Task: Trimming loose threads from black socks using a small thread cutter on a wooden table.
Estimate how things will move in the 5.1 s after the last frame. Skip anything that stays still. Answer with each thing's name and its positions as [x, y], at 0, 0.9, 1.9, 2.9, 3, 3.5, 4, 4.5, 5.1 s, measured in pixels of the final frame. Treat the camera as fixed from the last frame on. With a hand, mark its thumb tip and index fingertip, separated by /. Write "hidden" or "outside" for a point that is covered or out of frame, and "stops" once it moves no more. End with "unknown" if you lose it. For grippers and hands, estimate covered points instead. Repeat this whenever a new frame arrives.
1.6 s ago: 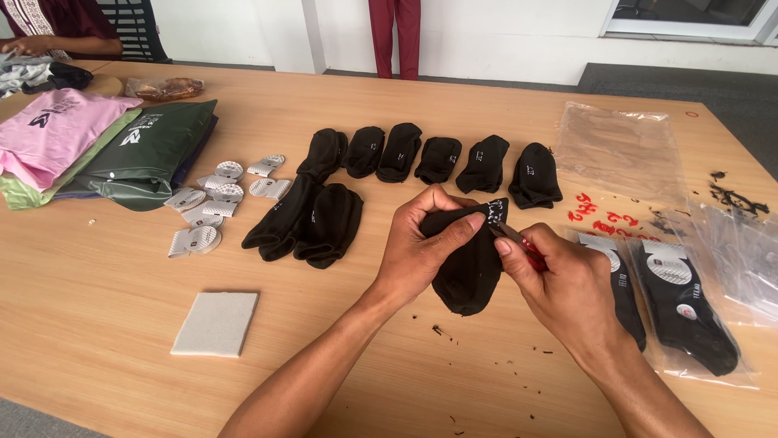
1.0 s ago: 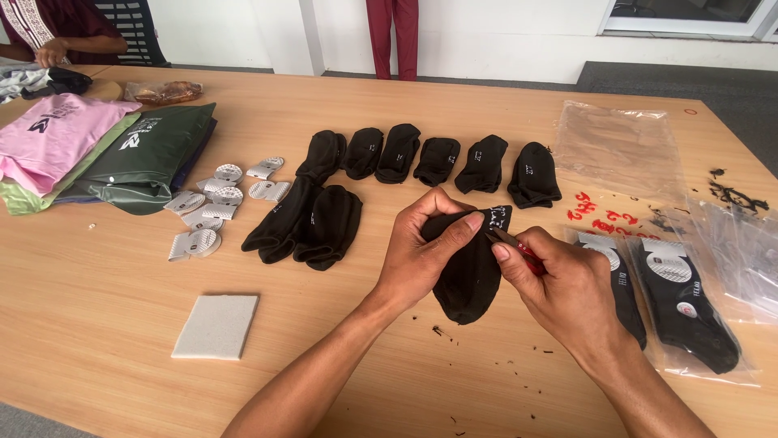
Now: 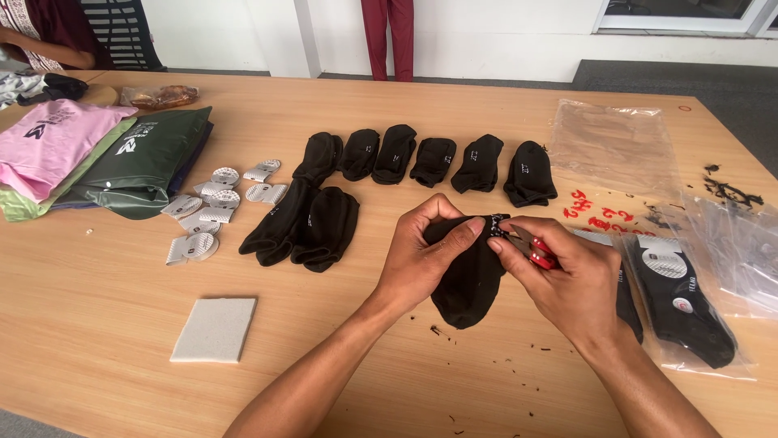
black ankle sock with white logo: [468, 274] [463, 268] [461, 274] [456, 258] [457, 262] [460, 276] stops
red thread cutter: [532, 251] [531, 247] [527, 250] [558, 270] [555, 248] [535, 253] [536, 247] [528, 251] [534, 251]
left hand: [481, 222]/[467, 235] [473, 217]/[448, 234] [479, 224]/[455, 239] [467, 215]/[456, 220] [469, 217]/[457, 222] [478, 228]/[467, 231] [472, 221]/[460, 226] [477, 234]/[466, 235] [475, 231]/[466, 232]
right hand: [502, 239]/[507, 226] [509, 249]/[537, 257] [502, 251]/[533, 264] [509, 286]/[499, 265] [520, 256]/[524, 239] [489, 248]/[489, 239] [514, 243]/[535, 253] [499, 252]/[523, 260] [506, 245]/[531, 263]

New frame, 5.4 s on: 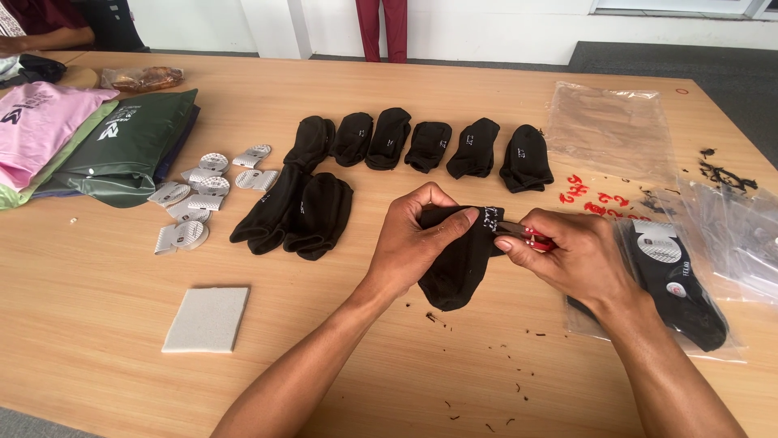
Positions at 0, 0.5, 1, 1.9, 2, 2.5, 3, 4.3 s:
black ankle sock with white logo: [456, 263] [461, 267] [460, 268] [466, 272] [472, 266] [449, 221] [424, 215] [445, 218]
red thread cutter: [529, 237] [525, 239] [530, 242] [532, 217] [530, 210] [522, 217] [486, 267] [480, 277]
left hand: [473, 213]/[463, 216] [479, 221]/[467, 222] [478, 220]/[466, 221] [483, 234]/[477, 224] [485, 246]/[480, 235] [446, 192]/[429, 178] [410, 188]/[409, 159] [427, 193]/[415, 176]
right hand: [501, 238]/[525, 244] [498, 235]/[522, 244] [501, 236]/[527, 252] [497, 221]/[498, 212] [501, 209]/[498, 216] [474, 249]/[504, 236] [481, 279]/[491, 284] [449, 287]/[460, 263]

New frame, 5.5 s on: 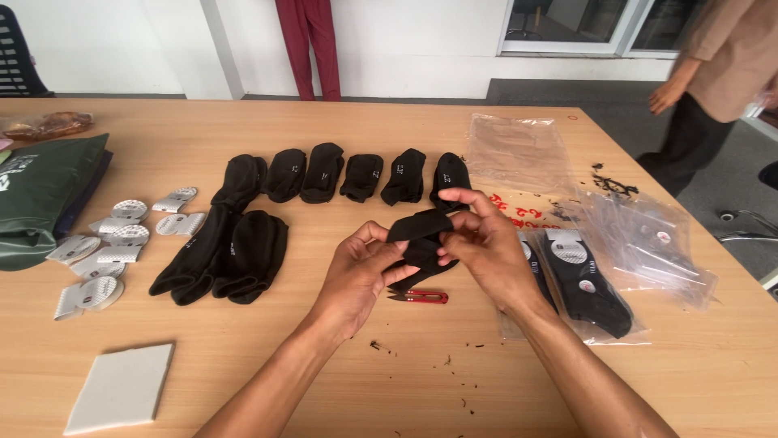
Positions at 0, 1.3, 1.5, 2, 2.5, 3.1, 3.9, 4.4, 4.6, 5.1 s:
black ankle sock with white logo: [421, 235] [415, 243] [414, 235] [424, 248] [417, 262] [429, 251] [422, 251] [432, 250] [437, 248] [420, 263]
left hand: [403, 241]/[398, 246] [393, 234]/[400, 236] [383, 232]/[386, 237] [408, 270]/[395, 239] [414, 271]/[414, 253] [377, 225]/[399, 222] [370, 234]/[379, 240] [388, 249]/[396, 242] [378, 243]/[388, 235] [369, 236]/[380, 217]
right hand: [441, 241]/[441, 201] [438, 230]/[432, 240] [445, 220]/[440, 230] [448, 214]/[438, 229] [434, 254]/[406, 228] [443, 255]/[432, 171] [452, 217]/[454, 193] [473, 199]/[467, 190] [487, 195]/[473, 187] [445, 231]/[433, 237]

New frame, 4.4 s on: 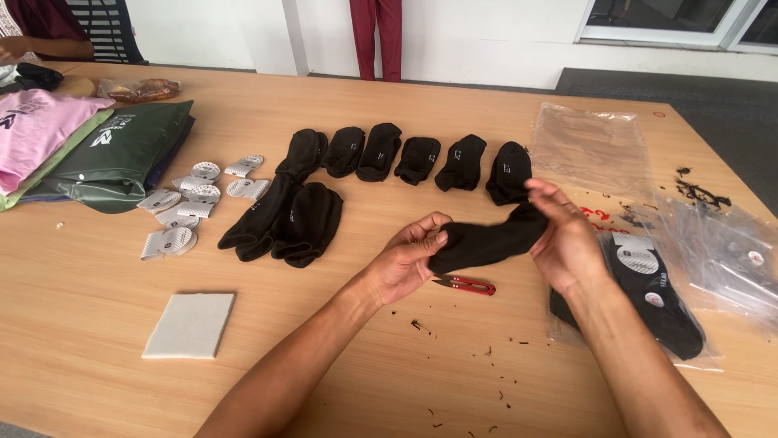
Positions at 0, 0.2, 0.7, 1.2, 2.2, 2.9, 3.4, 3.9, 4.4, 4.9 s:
black ankle sock with white logo: [489, 242] [494, 241] [474, 253] [475, 231] [457, 221] [484, 223] [473, 220] [469, 227] [455, 230] [459, 236]
left hand: [444, 236]/[452, 230] [434, 229]/[444, 222] [427, 221]/[439, 203] [419, 223]/[435, 197] [450, 224]/[436, 181] [445, 226]/[435, 201] [433, 212]/[427, 205] [426, 232]/[415, 190] [398, 196]/[412, 209] [385, 195]/[397, 209]
right hand: [538, 194]/[533, 184] [555, 192]/[540, 182] [504, 225]/[490, 229] [535, 198]/[531, 180] [471, 244]/[471, 225] [533, 206]/[524, 207] [531, 204]/[521, 189] [535, 214]/[528, 196] [503, 224]/[500, 210] [522, 214]/[511, 208]

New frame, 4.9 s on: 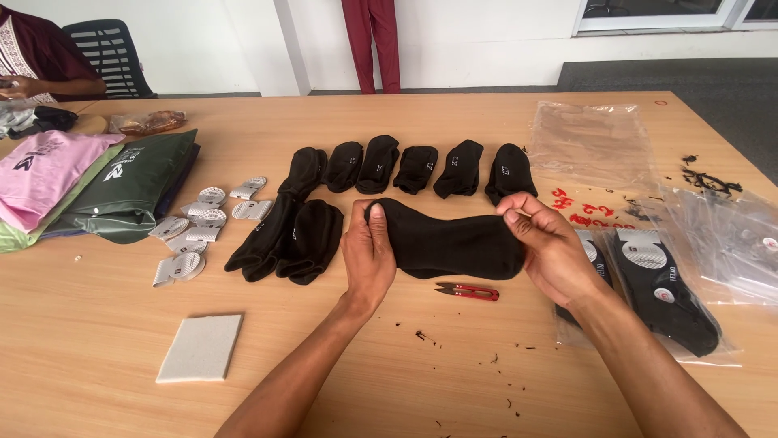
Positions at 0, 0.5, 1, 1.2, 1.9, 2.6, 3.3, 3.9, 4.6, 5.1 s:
black ankle sock with white logo: [450, 242] [431, 227] [415, 239] [435, 232] [512, 255] [495, 237] [467, 241] [463, 235] [463, 251] [461, 256]
left hand: [372, 207]/[386, 220] [351, 201]/[371, 225] [360, 190]/[384, 195] [372, 205]/[368, 190] [422, 239]/[449, 248] [428, 233]/[432, 237] [400, 236]/[403, 238] [391, 223]/[395, 224] [417, 233]/[408, 223] [412, 246]/[407, 236]
right hand: [512, 216]/[501, 210] [494, 226]/[506, 214] [447, 325]/[459, 208] [457, 270]/[468, 200] [523, 205]/[524, 208] [544, 183]/[544, 204] [537, 209]/[523, 214] [519, 208]/[528, 207] [510, 240]/[510, 230] [511, 234]/[509, 230]

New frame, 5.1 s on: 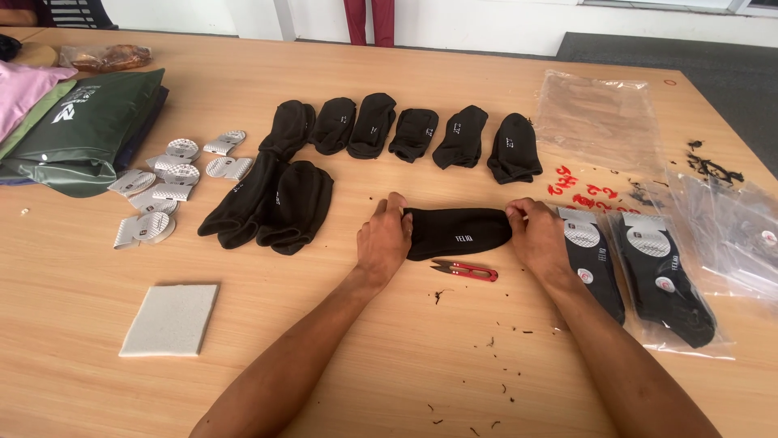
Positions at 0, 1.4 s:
left hand: [406, 219]/[402, 208] [440, 272]/[425, 234]
right hand: [511, 210]/[509, 206] [498, 208]/[498, 219]

